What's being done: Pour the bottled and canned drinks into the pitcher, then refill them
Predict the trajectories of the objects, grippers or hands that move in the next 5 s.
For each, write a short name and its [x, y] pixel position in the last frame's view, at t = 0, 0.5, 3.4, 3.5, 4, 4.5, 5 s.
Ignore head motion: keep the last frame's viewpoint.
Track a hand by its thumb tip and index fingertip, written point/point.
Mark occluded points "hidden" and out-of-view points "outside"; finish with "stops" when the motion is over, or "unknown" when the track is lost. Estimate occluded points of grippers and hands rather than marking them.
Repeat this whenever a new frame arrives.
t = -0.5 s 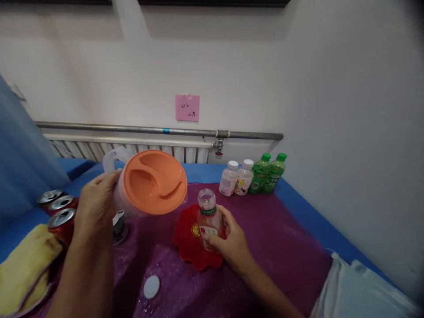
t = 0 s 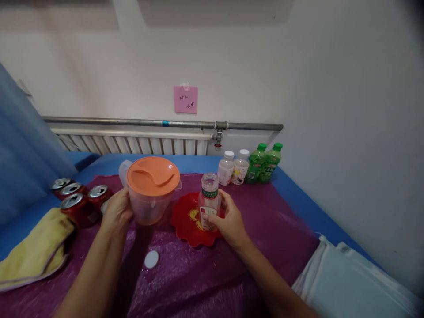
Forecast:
tall clear bottle with green band and red-white label: [209, 203] [208, 205] [213, 170] [213, 170] [213, 166] stops
white bottle cap: [152, 259] [152, 259] [215, 150] stops
green drink can: [119, 210] [119, 210] [119, 210] [119, 210] [119, 210] [115, 212] [143, 238]
left hand: [142, 181]/[143, 180] [145, 183]/[152, 187] [221, 152]/[214, 146] [221, 152]/[214, 147] [217, 167]/[214, 150] [123, 205]/[110, 204] [149, 250]/[130, 220]
right hand: [205, 213]/[213, 189] [202, 214]/[210, 192] [253, 195]/[254, 184] [251, 196]/[252, 185] [245, 197]/[246, 189] [236, 198]/[240, 192] [209, 245]/[205, 205]

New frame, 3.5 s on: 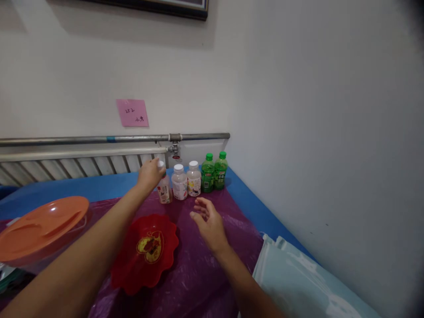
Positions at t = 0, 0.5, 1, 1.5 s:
green drink can: [10, 278] [10, 278] outside outside
left hand: [167, 167]/[161, 162] [146, 190]/[140, 171] [20, 265]/outside outside
right hand: [193, 212]/[195, 199] [188, 214]/[193, 204] [179, 218]/[187, 208] [126, 299]/[133, 239]

